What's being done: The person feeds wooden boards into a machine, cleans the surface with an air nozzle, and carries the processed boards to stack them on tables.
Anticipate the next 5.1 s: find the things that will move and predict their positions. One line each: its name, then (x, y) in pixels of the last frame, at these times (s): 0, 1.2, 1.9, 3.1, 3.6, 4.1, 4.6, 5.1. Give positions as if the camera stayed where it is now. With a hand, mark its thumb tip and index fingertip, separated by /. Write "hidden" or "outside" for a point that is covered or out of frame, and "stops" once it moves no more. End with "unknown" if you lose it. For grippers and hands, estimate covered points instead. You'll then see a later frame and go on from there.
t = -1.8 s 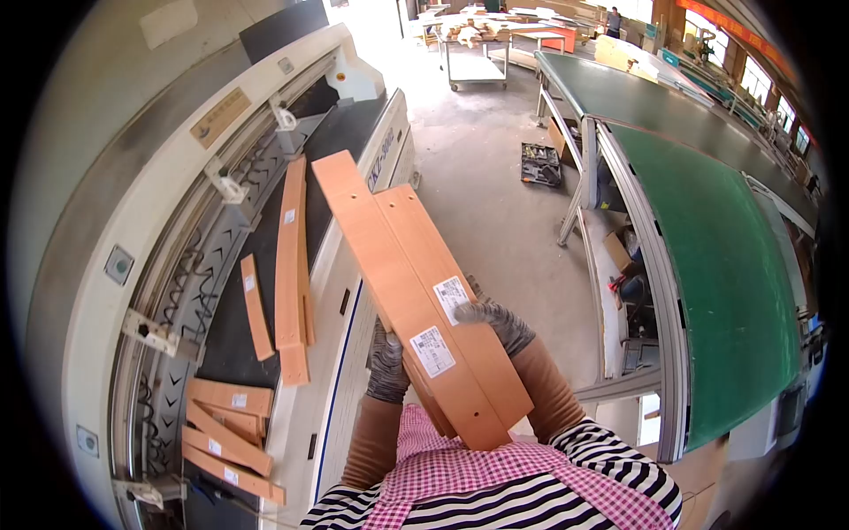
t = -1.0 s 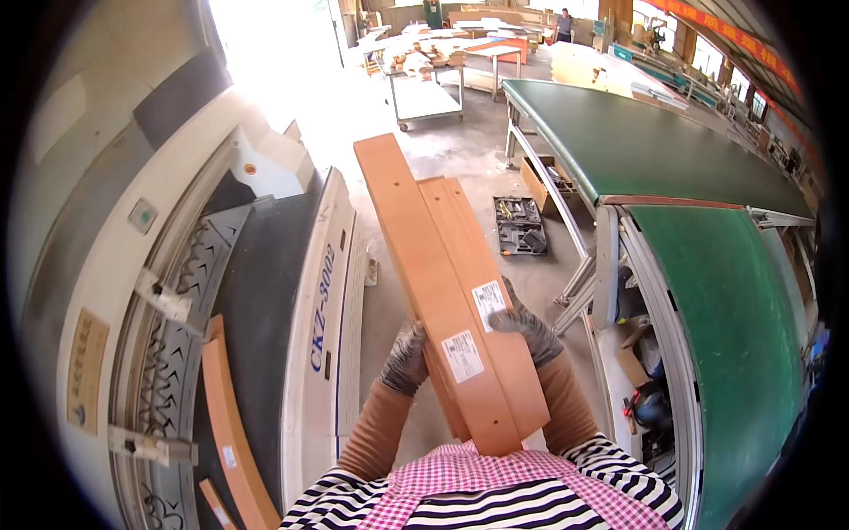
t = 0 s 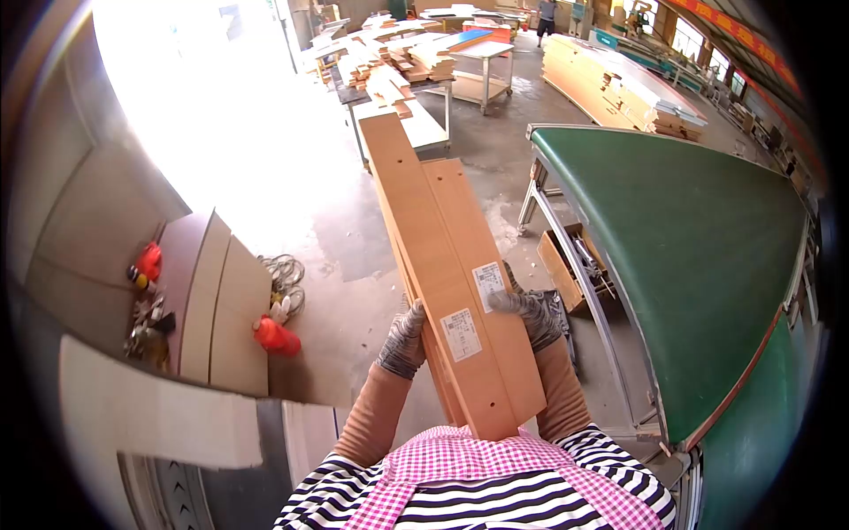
stack of long wooden boards: (451, 285) (504, 59) (494, 41) (477, 42) stops
left hand: (418, 301)/(435, 284) (494, 51)/(501, 61) (487, 37)/(491, 44) (474, 42)/(478, 45) stops
right hand: (496, 304)/(482, 263) (516, 59)/(513, 64) (500, 36)/(497, 40) (480, 36)/(481, 39) (481, 38)/(485, 42) (478, 39)/(483, 44) (478, 39)/(480, 47) (480, 36)/(482, 40)

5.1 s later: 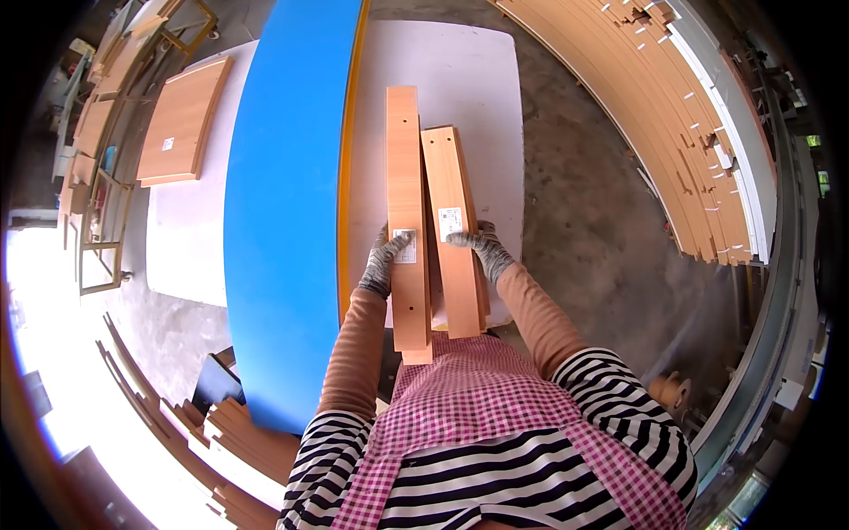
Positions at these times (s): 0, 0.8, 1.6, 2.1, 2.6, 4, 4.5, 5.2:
left hand: (408, 234)/(402, 222) (403, 227)/(398, 213) (595, 464)/(602, 454) (619, 485)/(621, 480) outside outside outside outside
right hand: (451, 237)/(456, 226) (445, 242)/(452, 229) (569, 454)/(565, 450) (508, 462)/(508, 459) (539, 521)/(537, 519) outside outside outside

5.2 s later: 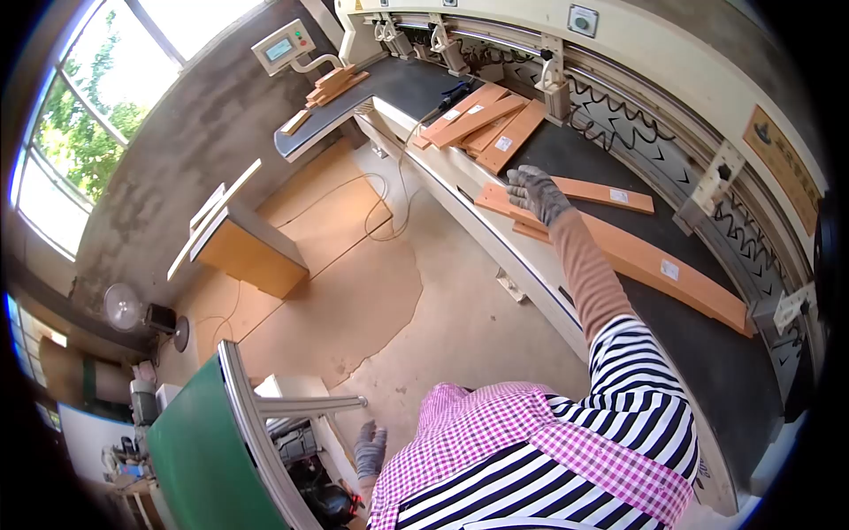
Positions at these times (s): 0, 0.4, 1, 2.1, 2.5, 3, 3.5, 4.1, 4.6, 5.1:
left hand: (385, 434)/(374, 424) (334, 217)/(327, 206) (451, 144)/(454, 119) (460, 138)/(460, 125) (443, 133)/(442, 110) (420, 129)/(422, 120) (439, 127)/(443, 117) (475, 108)/(481, 120) (480, 113)/(483, 121) (481, 116)/(483, 118)
right hand: (515, 173)/(517, 176) (515, 153)/(519, 162) (492, 153)/(524, 147) (465, 123)/(488, 119) (457, 130)/(479, 115) (456, 127)/(478, 114) (458, 116)/(481, 116) (488, 121)/(510, 127) (471, 123)/(502, 118) (498, 127)/(515, 135)

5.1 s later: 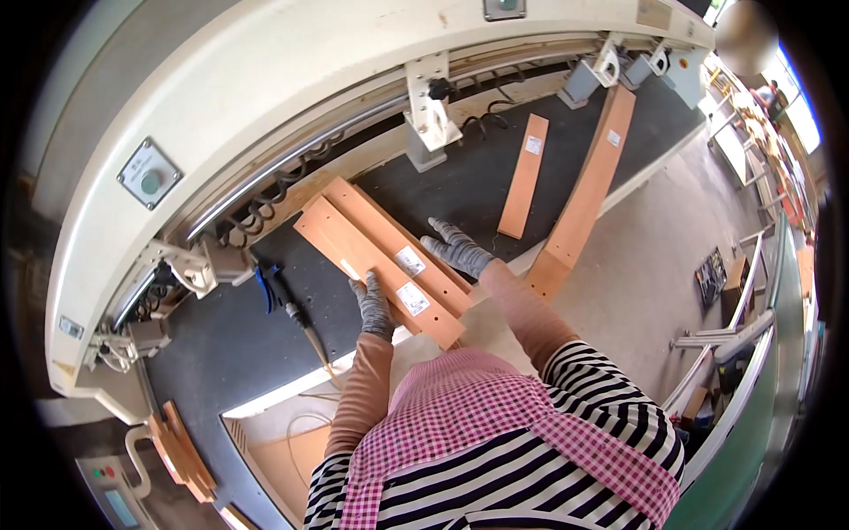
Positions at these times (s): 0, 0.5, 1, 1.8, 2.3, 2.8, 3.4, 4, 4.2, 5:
stack of short wooden boards: (385, 262) (388, 259) (384, 259) (383, 264) (398, 290) (418, 317) (649, 315) (768, 280) (772, 248) (792, 181)
narrow wooden board with label: (524, 175) (524, 175) (474, 228) (393, 247) (412, 279) (435, 309) (658, 341) (770, 295) (775, 260) (795, 188)
left hand: (370, 270)/(358, 267) (365, 264)/(357, 265) (372, 269)/(355, 268) (364, 271)/(356, 270) (383, 312)/(373, 300) (408, 355)/(417, 343) (599, 421)/(587, 351) (749, 318)/(741, 291) (760, 277)/(751, 259) (791, 192)/(784, 188)
right hand: (421, 252)/(426, 232) (470, 218)/(499, 198) (474, 282)/(485, 261) (414, 277)/(431, 241) (424, 313)/(436, 288) (442, 359)/(457, 317) (631, 439)/(661, 372) (762, 346)/(763, 327) (772, 299)/(772, 287) (794, 205)/(794, 206)

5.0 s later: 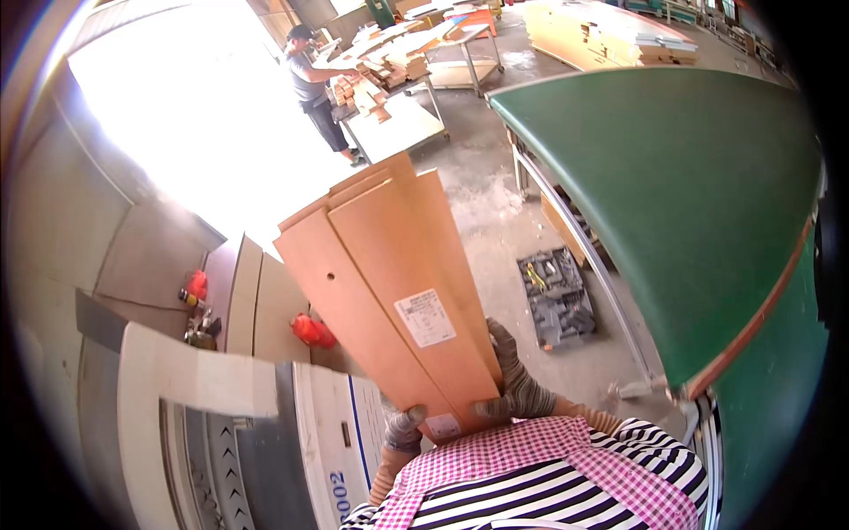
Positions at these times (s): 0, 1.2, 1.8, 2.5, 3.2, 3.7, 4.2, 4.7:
stack of short wooden boards: (395, 298) (422, 53) (447, 29) (462, 22) (469, 23) stops
narrow wooden board with label: (419, 305) (427, 44) (446, 22) (463, 16) (469, 18) stops
left hand: (422, 408)/(415, 357) (419, 61)/(417, 64) (440, 32)/(443, 36) (458, 20)/(459, 24) (465, 20)/(467, 24) (469, 24)/(468, 27) stops
right hand: (476, 407)/(488, 317) (433, 65)/(446, 59) (448, 32)/(459, 31) (466, 22)/(470, 24) (473, 21)/(474, 25) (475, 26)/(478, 28) (474, 24)/(477, 23) (472, 30)/(468, 30)

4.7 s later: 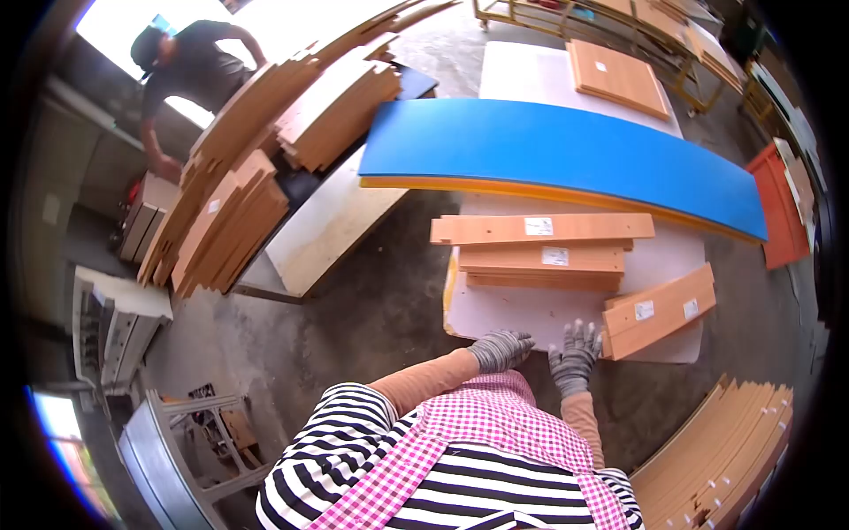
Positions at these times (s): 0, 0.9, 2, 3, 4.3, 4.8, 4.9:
left hand: (520, 356)/(531, 343) (242, 392)/(246, 387) (135, 352)/(137, 351) (123, 383)/(124, 384) (113, 406)/(115, 407) (124, 415)/(127, 416) (123, 415)/(125, 416)
right hand: (552, 349)/(568, 327) (240, 382)/(247, 382) (140, 342)/(143, 341) (118, 355)/(120, 352) (108, 385)/(110, 384) (102, 385)/(105, 385) (102, 380)/(106, 381)

